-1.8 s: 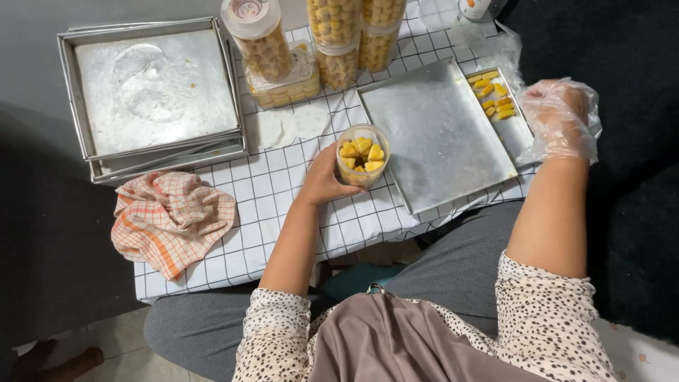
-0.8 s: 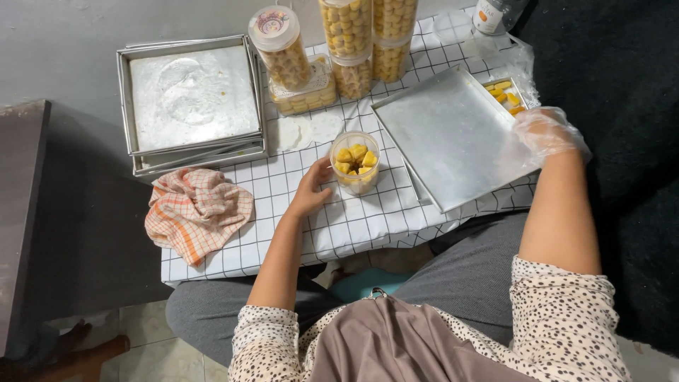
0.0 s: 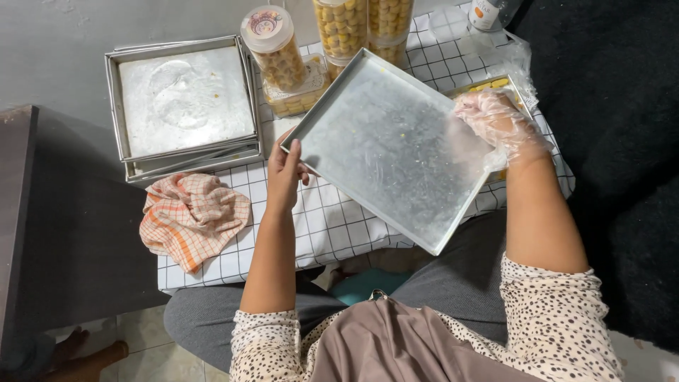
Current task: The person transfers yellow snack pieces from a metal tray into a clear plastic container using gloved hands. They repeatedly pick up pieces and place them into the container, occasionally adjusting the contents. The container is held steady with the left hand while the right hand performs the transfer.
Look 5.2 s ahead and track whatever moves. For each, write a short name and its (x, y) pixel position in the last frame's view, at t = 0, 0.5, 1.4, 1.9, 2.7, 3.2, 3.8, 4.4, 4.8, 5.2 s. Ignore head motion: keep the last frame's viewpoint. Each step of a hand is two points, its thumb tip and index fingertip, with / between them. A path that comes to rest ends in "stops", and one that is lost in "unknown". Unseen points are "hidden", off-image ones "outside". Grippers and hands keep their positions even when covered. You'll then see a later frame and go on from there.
empty metal baking tray: (390, 149) (236, 172) (151, 116) (162, 107) (160, 99) stops
yellow crescent cookie: hidden (496, 145) (496, 145) (496, 145) (496, 145) (496, 145) (496, 145) (487, 137) (482, 132) (476, 127)
left hand: (296, 142)/(296, 131) (142, 215)/(139, 199) (125, 192)/(121, 191) (117, 165)/(106, 177) (223, 192)/(171, 185) (223, 201)/(222, 203) (226, 200)/(226, 204) (236, 202)/(228, 199) (258, 196)/(244, 176) (355, 207)/(325, 158)
right hand: (460, 110)/(451, 112) (526, 82)/(525, 80) (530, 85)/(527, 88) (510, 94)/(512, 95) (487, 96)/(487, 94) (509, 94)/(511, 93) (511, 114)/(511, 107) (501, 159)/(486, 142) (497, 158)/(488, 142) (474, 136)/(475, 130)

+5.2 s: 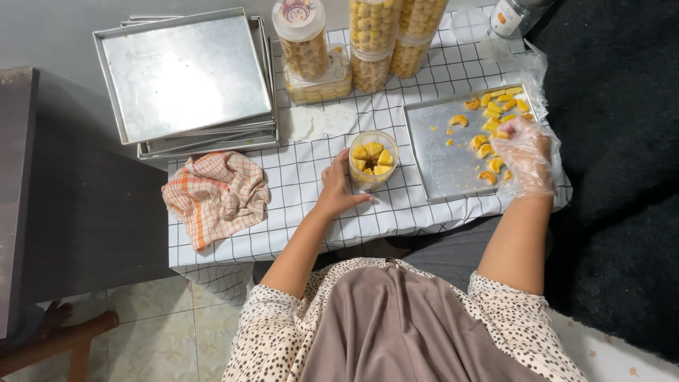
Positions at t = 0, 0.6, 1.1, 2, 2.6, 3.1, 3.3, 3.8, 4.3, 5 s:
yellow crescent cookie: (502, 134) (369, 164) hidden hidden hidden hidden hidden hidden hidden hidden
yellow crescent cookie: (505, 156) (505, 156) (505, 156) (505, 156) (505, 156) (481, 150) (470, 146) (432, 136) hidden hidden
left hand: (374, 201)/(348, 150) (369, 195)/(350, 154) (368, 194)/(350, 154) (369, 195)/(349, 154) (361, 189)/(361, 138) (364, 192)/(361, 144) (369, 198)/(361, 145) stops
right hand: (498, 143)/(500, 136) (376, 167)/(365, 158) (382, 178)/(372, 181) (383, 172)/(372, 172) (510, 134)/(509, 131) (502, 149)/(503, 144) (504, 152)/(499, 150) (421, 143)/(419, 132) (379, 175)/(371, 175) (376, 176)/(374, 176)

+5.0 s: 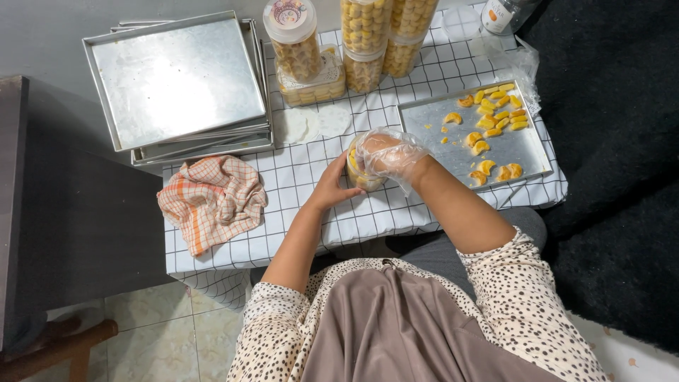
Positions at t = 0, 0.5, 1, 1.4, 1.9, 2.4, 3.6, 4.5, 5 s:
yellow crescent cookie: (486, 167) (486, 167) (486, 167) (483, 158) (365, 166) hidden hidden hidden hidden
golden crescent cookie: (516, 170) (516, 170) (516, 170) (516, 170) (516, 170) (516, 170) hidden hidden (461, 140)
right hand: (372, 176)/(370, 176) (423, 132)/(414, 130) (485, 169)/(485, 158) (481, 165)/(480, 160) (371, 163)/(362, 161) (376, 172)/(370, 174) (443, 122)/(435, 119) (523, 167)/(524, 171) (454, 151)/(463, 133)

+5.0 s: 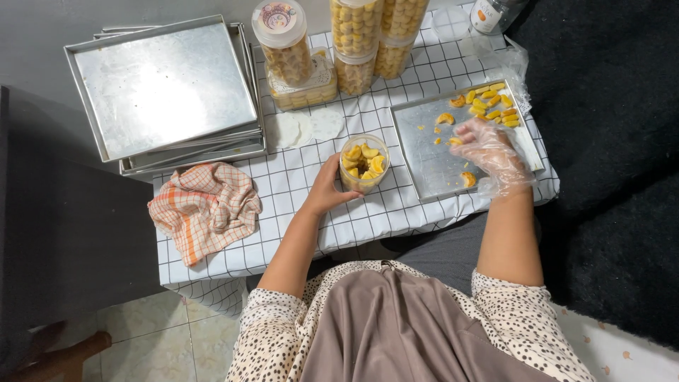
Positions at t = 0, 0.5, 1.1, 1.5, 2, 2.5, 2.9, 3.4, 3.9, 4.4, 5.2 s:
yellow crescent cookie: (472, 147) (472, 147) (472, 147) (472, 147) (472, 147) (473, 145) (434, 153) (365, 167) hidden hidden hidden
right hand: (449, 152)/(457, 133) (366, 171)/(356, 167) (365, 174)/(367, 178) (360, 176)/(364, 178) (457, 108)/(450, 105) (469, 152)/(475, 137) (473, 158)/(471, 149) (371, 165)/(362, 161) (369, 177)/(366, 176) (367, 172)/(369, 179) (375, 136)/(374, 141)

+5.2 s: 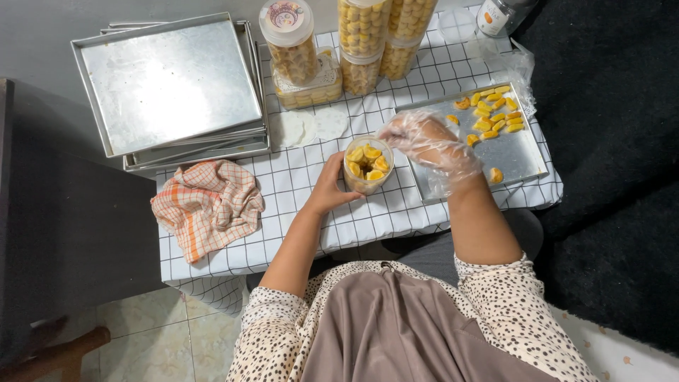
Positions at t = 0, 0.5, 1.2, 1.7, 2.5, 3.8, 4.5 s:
right hand: (381, 137)/(379, 142) (366, 169)/(366, 168) (406, 140)/(404, 138) (510, 142)/(504, 135) (487, 147)/(490, 141) (365, 169)/(365, 167) (371, 172)/(367, 171)

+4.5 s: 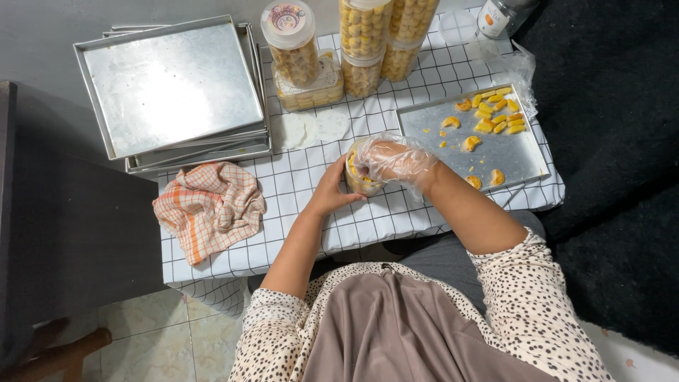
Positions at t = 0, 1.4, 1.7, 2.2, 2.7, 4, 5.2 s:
browned crescent cookie: (474, 181) (474, 181) (468, 170) (370, 171) hidden hidden hidden
right hand: (372, 175)/(368, 173) (471, 184)/(477, 176) (469, 177)/(466, 171) (371, 172)/(366, 168) (369, 176)/(366, 175) (505, 173)/(506, 177) (362, 171)/(362, 171)

